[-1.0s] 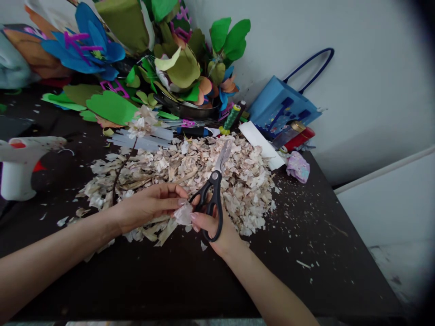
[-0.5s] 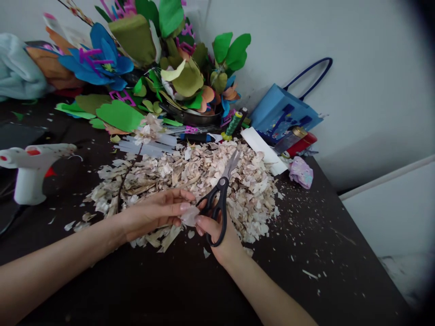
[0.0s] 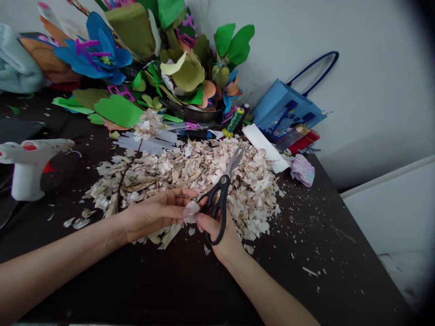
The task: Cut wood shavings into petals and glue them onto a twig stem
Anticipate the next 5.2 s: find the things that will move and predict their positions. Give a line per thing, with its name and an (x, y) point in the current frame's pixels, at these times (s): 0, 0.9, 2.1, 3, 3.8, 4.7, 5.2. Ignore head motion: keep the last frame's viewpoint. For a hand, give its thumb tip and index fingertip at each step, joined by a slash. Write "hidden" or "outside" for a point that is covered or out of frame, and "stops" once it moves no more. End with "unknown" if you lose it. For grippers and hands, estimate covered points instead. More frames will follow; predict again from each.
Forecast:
black-handled scissors: (224, 184) (225, 184) (228, 183) (228, 181) (227, 181) (231, 179) (232, 179)
left hand: (193, 211)/(198, 196) (194, 211)/(197, 195) (195, 217)/(198, 200) (195, 208)/(199, 199) (196, 207)/(201, 203) (196, 219)/(194, 214) (198, 209)/(193, 217)
right hand: (194, 216)/(201, 206) (196, 214)/(203, 205) (201, 211)/(205, 204) (202, 209)/(206, 203) (203, 209)/(206, 203) (207, 204)/(210, 200) (207, 206)/(210, 201)

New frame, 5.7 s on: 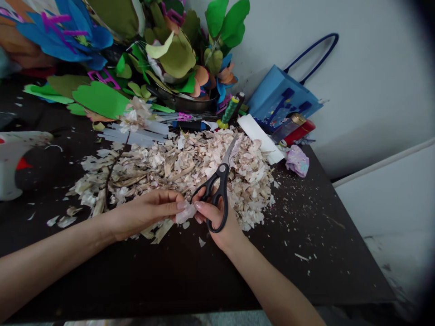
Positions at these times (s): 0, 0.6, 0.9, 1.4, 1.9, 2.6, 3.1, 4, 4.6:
black-handled scissors: (222, 172) (221, 172) (222, 172) (219, 172) (219, 172) (216, 173) (186, 191) (177, 196) (177, 196)
pale wood shaving petal: (186, 213) (187, 205) (187, 208) (186, 202) (187, 203) (179, 181) (153, 154) (150, 152) (154, 155)
left hand: (192, 206)/(185, 216) (186, 196)/(184, 200) (185, 192)/(187, 202) (185, 193)/(187, 196) (187, 206)/(188, 204) (178, 186)/(174, 185) (157, 158)/(152, 162) (154, 156)/(150, 162) (158, 160)/(153, 166)
right hand: (196, 204)/(200, 197) (197, 198)/(200, 195) (197, 201)/(201, 195) (194, 201)/(198, 197) (192, 206)/(197, 197) (195, 199)/(196, 199) (178, 223)/(187, 226) (170, 225)/(186, 229) (171, 222)/(182, 230)

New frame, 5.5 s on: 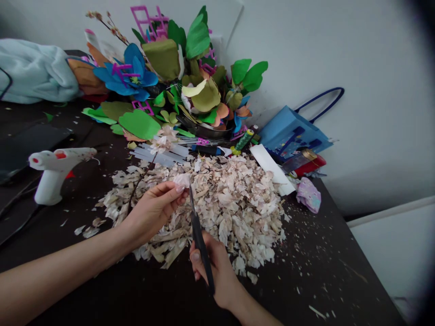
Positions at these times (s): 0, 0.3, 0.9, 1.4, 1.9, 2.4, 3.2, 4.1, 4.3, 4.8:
left hand: (185, 188)/(180, 190) (185, 188)/(179, 190) (181, 187)/(177, 189) (184, 187)/(177, 188) (186, 186)/(179, 188) (186, 188)/(181, 188) (183, 186)/(178, 185) (177, 187)/(175, 187) (177, 186)/(175, 187) (176, 196)/(175, 194)
right hand: (190, 248)/(196, 258) (190, 248)/(195, 258) (186, 252)/(200, 256) (189, 250)/(199, 259) (191, 251)/(200, 260) (194, 250)/(198, 258) (192, 256)/(198, 262) stops

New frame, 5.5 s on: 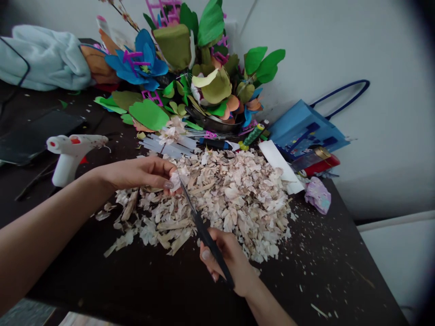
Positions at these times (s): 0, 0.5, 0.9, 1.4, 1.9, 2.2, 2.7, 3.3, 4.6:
black-handled scissors: (197, 219) (197, 220) (213, 222) (231, 195) (235, 196) (243, 198) (240, 198) (245, 198) (203, 213)
pale wood shaving petal: (175, 181) (171, 182) (175, 188) (198, 235) (204, 232) (206, 221) (205, 221) (205, 210) (189, 171)
left hand: (175, 191)/(177, 191) (172, 192)/(173, 193) (173, 200)/(172, 198) (192, 244)/(187, 246) (202, 239)/(198, 241) (207, 222)/(201, 222) (205, 219)/(202, 221) (206, 209)/(200, 211) (185, 169)/(183, 171)
right hand: (197, 253)/(209, 256) (195, 255)/(208, 257) (216, 249)/(220, 251) (212, 231)/(217, 228) (212, 232)/(216, 223) (213, 230)/(219, 221) (210, 230)/(216, 222) (216, 226)/(221, 221) (206, 241)/(201, 251)

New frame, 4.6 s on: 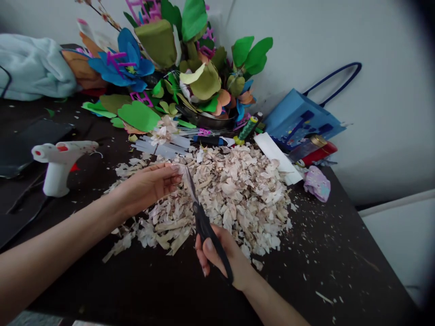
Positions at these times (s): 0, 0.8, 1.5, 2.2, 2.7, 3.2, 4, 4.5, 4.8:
left hand: (179, 169)/(176, 170) (179, 166)/(176, 167) (180, 168)/(178, 169) (180, 170)/(177, 170) (182, 172)/(179, 173) (182, 173)/(178, 172) (177, 178)/(175, 174) stops
right hand: (201, 239)/(200, 249) (200, 238)/(199, 253) (197, 237)/(204, 248) (196, 239)/(202, 249) (197, 238)/(203, 247) (196, 239)/(199, 250) (195, 245)/(199, 252) (194, 243)/(199, 252) (195, 241)/(200, 250)

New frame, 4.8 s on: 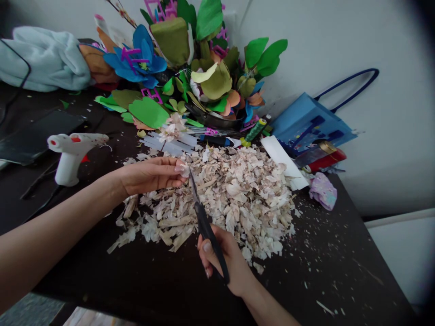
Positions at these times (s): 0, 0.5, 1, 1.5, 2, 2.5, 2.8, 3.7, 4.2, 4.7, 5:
black-handled scissors: (200, 211) (199, 212) (198, 213) (196, 215) (195, 216) (195, 216) (195, 216) (215, 201) (210, 206) (205, 211) (204, 210)
pale wood shaving petal: (185, 171) (184, 171) (183, 174) (182, 175) (180, 175) (179, 178) (178, 177) (188, 193) (189, 179) (186, 171) (184, 173)
left hand: (186, 172)/(184, 171) (184, 172)/(182, 170) (183, 176)/(182, 171) (182, 176)/(182, 171) (182, 174)/(181, 173) (181, 177)/(179, 174) (179, 177)/(178, 174) (190, 196)/(189, 193) (189, 180)/(186, 180) (190, 177)/(185, 178) (188, 175)/(182, 175)
right hand: (200, 238)/(203, 248) (198, 240)/(202, 250) (199, 243)/(201, 252) (197, 245)/(201, 254) (192, 249)/(197, 255) (191, 249)/(198, 256) (192, 247)/(199, 257) (214, 230)/(209, 241) (205, 235)/(213, 239) (198, 240)/(213, 245) (201, 243)/(209, 247)

